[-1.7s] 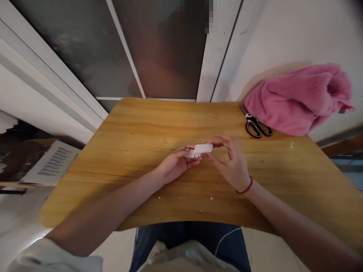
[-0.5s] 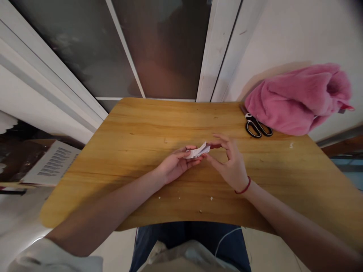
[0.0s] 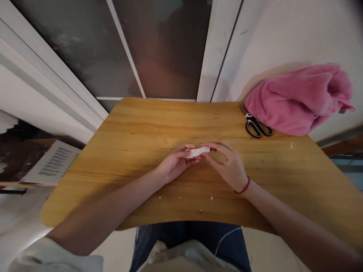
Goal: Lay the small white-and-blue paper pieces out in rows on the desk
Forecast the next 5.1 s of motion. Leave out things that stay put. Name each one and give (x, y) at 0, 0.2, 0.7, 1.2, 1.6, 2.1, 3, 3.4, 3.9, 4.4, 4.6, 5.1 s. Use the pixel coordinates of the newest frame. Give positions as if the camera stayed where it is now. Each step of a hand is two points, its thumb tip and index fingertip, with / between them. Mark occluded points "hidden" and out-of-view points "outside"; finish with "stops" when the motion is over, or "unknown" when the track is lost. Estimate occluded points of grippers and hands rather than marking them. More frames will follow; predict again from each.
right hand: (205, 154)/(202, 146) (208, 150)/(206, 144) (204, 156)/(200, 150) (195, 162)/(194, 150) (197, 160)/(195, 149) (203, 156)/(200, 148) (199, 158)/(197, 152) (200, 158)/(198, 151) (201, 157)/(200, 150) (206, 154)/(206, 148) (202, 157)/(202, 149) (197, 160)/(198, 151)

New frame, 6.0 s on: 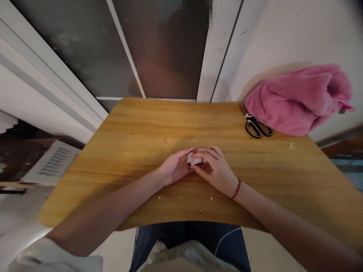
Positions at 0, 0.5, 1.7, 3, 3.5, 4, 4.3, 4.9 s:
right hand: (195, 165)/(193, 158) (199, 161)/(195, 154) (196, 166)/(193, 156) (197, 165)/(192, 158) (196, 166)/(190, 161) (197, 164)/(192, 154) (198, 162)/(195, 147) (198, 161)/(194, 151)

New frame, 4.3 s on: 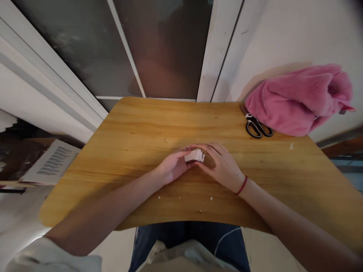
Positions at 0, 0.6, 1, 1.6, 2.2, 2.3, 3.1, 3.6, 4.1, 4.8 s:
stack of small white paper pieces: (195, 156) (195, 155) (196, 154) (196, 156) (197, 155) (197, 155) (196, 154) (199, 152) (200, 150) (200, 154)
right hand: (197, 161)/(195, 147) (198, 160)/(194, 151) (199, 158)/(195, 150) (199, 158)/(195, 151) (200, 157)/(196, 149) (201, 158)/(196, 149) (205, 155)/(201, 149) (210, 151)/(206, 145) (213, 149)/(210, 142) (209, 153)/(205, 145)

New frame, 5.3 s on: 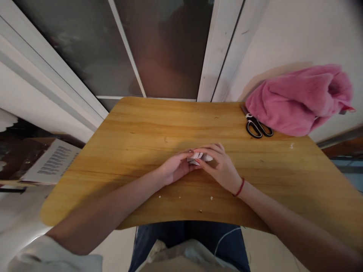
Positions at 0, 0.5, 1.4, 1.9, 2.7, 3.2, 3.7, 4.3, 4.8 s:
left hand: (195, 153)/(201, 152) (191, 150)/(196, 147) (193, 151)/(198, 148) (191, 151)/(196, 145) (193, 151)/(199, 149) (192, 151)/(198, 148) (190, 150)/(196, 148) (193, 151)/(199, 150) (197, 157)/(201, 150)
right hand: (198, 158)/(194, 151) (202, 157)/(199, 148) (205, 153)/(201, 146) (211, 148)/(207, 142) (202, 156)/(201, 145) (202, 156)/(202, 147) (209, 151)/(209, 143) (197, 162)/(197, 149) (198, 160)/(199, 147)

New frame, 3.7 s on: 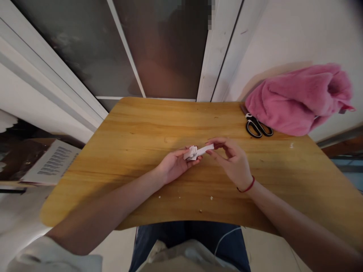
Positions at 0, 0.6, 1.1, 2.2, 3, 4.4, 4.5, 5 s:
left hand: (190, 150)/(196, 148) (193, 151)/(199, 150) (197, 157)/(200, 150) (194, 154)/(199, 149) (192, 153)/(195, 147) stops
right hand: (208, 151)/(209, 143) (197, 162)/(196, 149) (198, 160)/(199, 147) (201, 158)/(202, 145) (209, 151)/(211, 140) (203, 156)/(204, 145) (204, 155)/(204, 145) (202, 158)/(202, 147)

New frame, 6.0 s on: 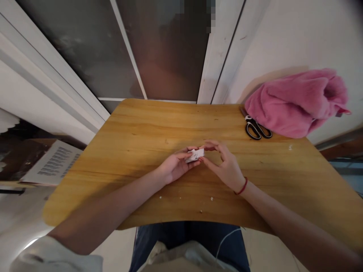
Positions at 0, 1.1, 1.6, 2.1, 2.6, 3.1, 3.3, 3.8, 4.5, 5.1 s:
left hand: (194, 154)/(197, 149) (196, 153)/(200, 149) (194, 153)/(198, 149) (192, 153)/(196, 148) (193, 153)/(196, 149) (186, 152)/(195, 147) (187, 149)/(196, 147) (189, 146)/(200, 150) (191, 148)/(198, 150) (194, 151)/(197, 147)
right hand: (203, 157)/(204, 143) (199, 161)/(200, 149) (204, 156)/(206, 144) (209, 153)/(212, 141) (209, 153)/(214, 141) (207, 154)/(210, 143) (207, 154)/(210, 144) (205, 156)/(208, 146) (204, 157)/(207, 144) (195, 165)/(199, 147)

